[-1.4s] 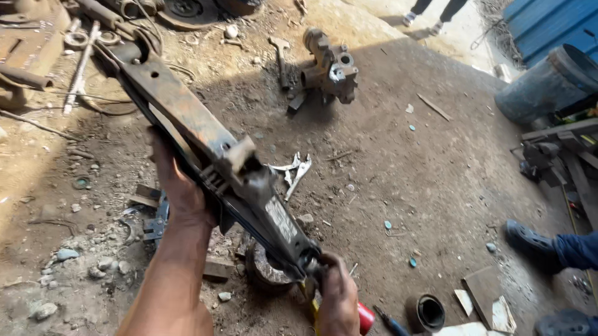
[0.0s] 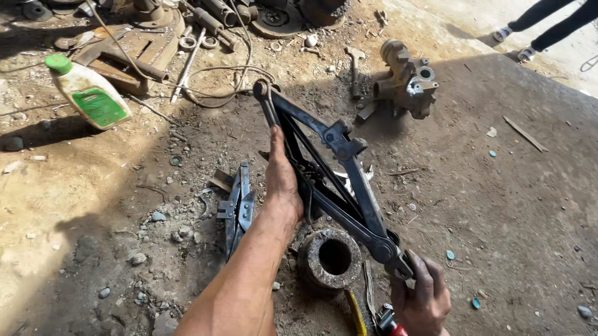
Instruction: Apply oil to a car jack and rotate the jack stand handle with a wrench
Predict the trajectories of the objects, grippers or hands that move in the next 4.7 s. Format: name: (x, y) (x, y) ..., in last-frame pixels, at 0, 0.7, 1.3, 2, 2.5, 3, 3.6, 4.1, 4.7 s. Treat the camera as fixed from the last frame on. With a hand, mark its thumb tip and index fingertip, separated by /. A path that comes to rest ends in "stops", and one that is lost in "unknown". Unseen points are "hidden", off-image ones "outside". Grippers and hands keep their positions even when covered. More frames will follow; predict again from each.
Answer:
black rusty scissor jack: (332, 177) (326, 171) (322, 175) (335, 166) (325, 166) (312, 162) (325, 159) (308, 157) (290, 160)
left hand: (273, 137)/(279, 135) (286, 148)/(287, 124) (276, 140)/(295, 131) (276, 131)/(300, 136) (263, 127)/(298, 118) (263, 133)/(268, 116) (263, 123)/(300, 127) (258, 126)/(294, 126) (248, 130)/(286, 125)
right hand: (390, 275)/(415, 261) (394, 271)/(384, 279) unknown

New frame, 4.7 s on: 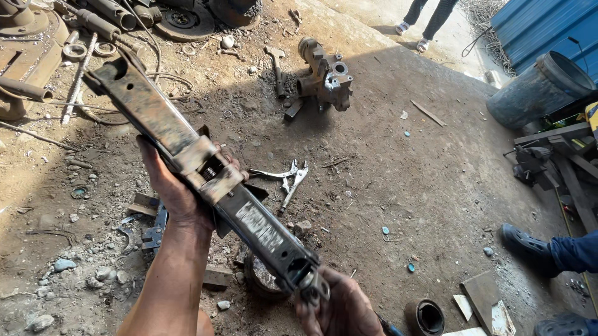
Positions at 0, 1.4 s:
black rusty scissor jack: (206, 173) (238, 173)
left hand: (145, 147)/(194, 135) (173, 142)/(211, 126)
right hand: (340, 295)/(314, 277) (329, 278)/(307, 297)

